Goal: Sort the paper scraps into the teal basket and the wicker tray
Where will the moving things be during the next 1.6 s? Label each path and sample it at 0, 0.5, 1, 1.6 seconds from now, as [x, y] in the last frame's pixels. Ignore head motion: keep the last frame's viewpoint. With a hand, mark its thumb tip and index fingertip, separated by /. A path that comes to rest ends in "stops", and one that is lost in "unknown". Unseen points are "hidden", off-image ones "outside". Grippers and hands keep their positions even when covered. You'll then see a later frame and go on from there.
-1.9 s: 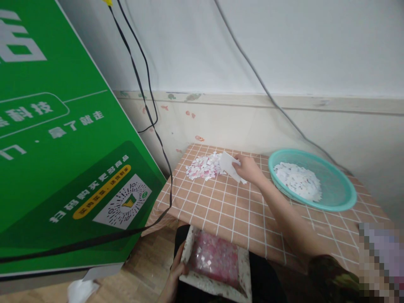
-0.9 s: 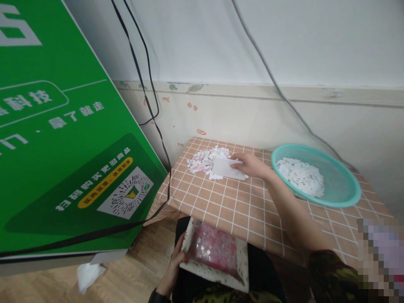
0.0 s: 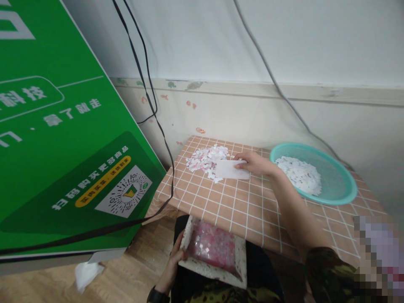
white plastic scraper: [230, 169] [225, 174] [235, 176] [245, 187]
small clump of white paper scraps: hidden [216, 184] [223, 187] [225, 189]
right hand: [238, 166]/[234, 164] [232, 171]/[228, 170] [243, 174]/[241, 175] [259, 187]/[251, 187]

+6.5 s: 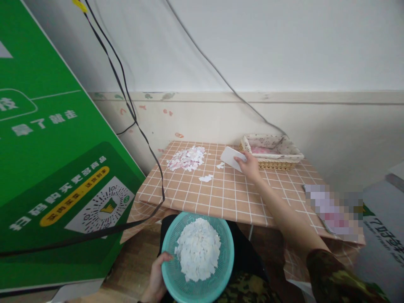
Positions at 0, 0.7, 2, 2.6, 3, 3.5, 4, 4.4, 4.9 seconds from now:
white plastic scraper: [233, 158] [221, 183] [216, 182] [218, 183] [215, 182] [219, 184] [212, 187] [206, 201] [220, 174]
teal plastic basket: [198, 256] [199, 254] [197, 255] [195, 255] [194, 253] [193, 253] [194, 251] [194, 249] [195, 248]
small clump of white paper scraps: [206, 178] [205, 179] [205, 190] [202, 193] [200, 194] [199, 196] [197, 198] hidden hidden
right hand: [237, 157]/[238, 154] [234, 190]/[225, 183] [220, 178]/[218, 176] [223, 179]/[223, 174] [220, 177]/[220, 173] [223, 179]/[223, 175] [218, 184]/[215, 178] [212, 197]/[207, 187] [226, 169]/[225, 165]

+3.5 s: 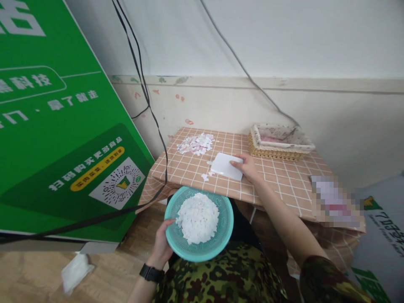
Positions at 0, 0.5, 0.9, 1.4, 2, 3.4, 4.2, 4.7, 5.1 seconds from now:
white plastic scraper: [227, 167] [219, 169] [213, 180] [228, 158] [233, 158] [226, 176] [216, 180] [227, 160] [223, 160]
right hand: [231, 162]/[231, 159] [225, 166]/[223, 161] [220, 175]/[215, 168] [234, 154]/[233, 150] [236, 154]/[237, 152] [232, 173]/[235, 170] [221, 173]/[222, 171] [233, 155]/[233, 155] [229, 155]/[229, 155]

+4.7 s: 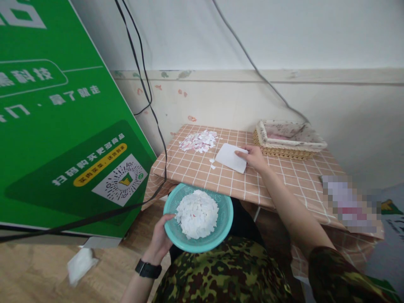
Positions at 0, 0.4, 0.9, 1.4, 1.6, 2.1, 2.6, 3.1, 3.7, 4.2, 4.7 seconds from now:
white plastic scraper: [231, 157] [227, 157] [222, 158] [208, 175] [214, 163] [219, 145] [213, 141] [208, 144] [212, 145] [211, 152] [211, 155]
right hand: [237, 152]/[237, 153] [233, 153]/[233, 153] [229, 153]/[229, 155] [214, 170]/[215, 170] [222, 158]/[223, 159] [225, 143]/[225, 143] [219, 138]/[220, 139] [212, 140]/[212, 139] [216, 140]/[216, 140] [216, 146]/[216, 147] [215, 150]/[214, 150]

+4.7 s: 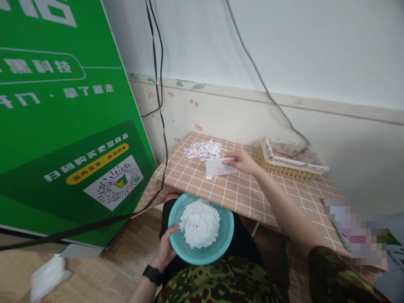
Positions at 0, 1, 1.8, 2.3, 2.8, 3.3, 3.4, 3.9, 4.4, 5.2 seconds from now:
white plastic scraper: [220, 167] [223, 173] [226, 175] [224, 176] [224, 177] [221, 177] [233, 166] [230, 170] [227, 166] [217, 157]
right hand: [225, 162]/[223, 162] [233, 171]/[230, 171] [231, 171]/[230, 170] [230, 170]/[229, 170] [231, 171]/[231, 172] [231, 173]/[229, 173] [240, 162]/[239, 163] [238, 165]/[237, 165] [233, 161]/[233, 162] [222, 154]/[220, 152]

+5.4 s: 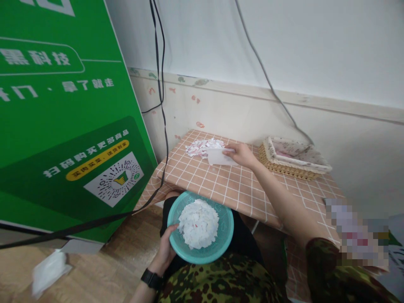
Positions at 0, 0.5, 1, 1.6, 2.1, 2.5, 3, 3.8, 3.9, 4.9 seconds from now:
white plastic scraper: [220, 157] [223, 153] [220, 154] [221, 156] [219, 159] [225, 162] [232, 169] [228, 162] [227, 164] [218, 171]
right hand: [225, 152]/[223, 150] [229, 149]/[226, 147] [226, 152]/[225, 149] [227, 154]/[226, 151] [225, 160]/[222, 158] [234, 162]/[231, 162] [239, 168]/[238, 168] [236, 162]/[233, 161] [235, 163]/[233, 162] [228, 178]/[222, 172]

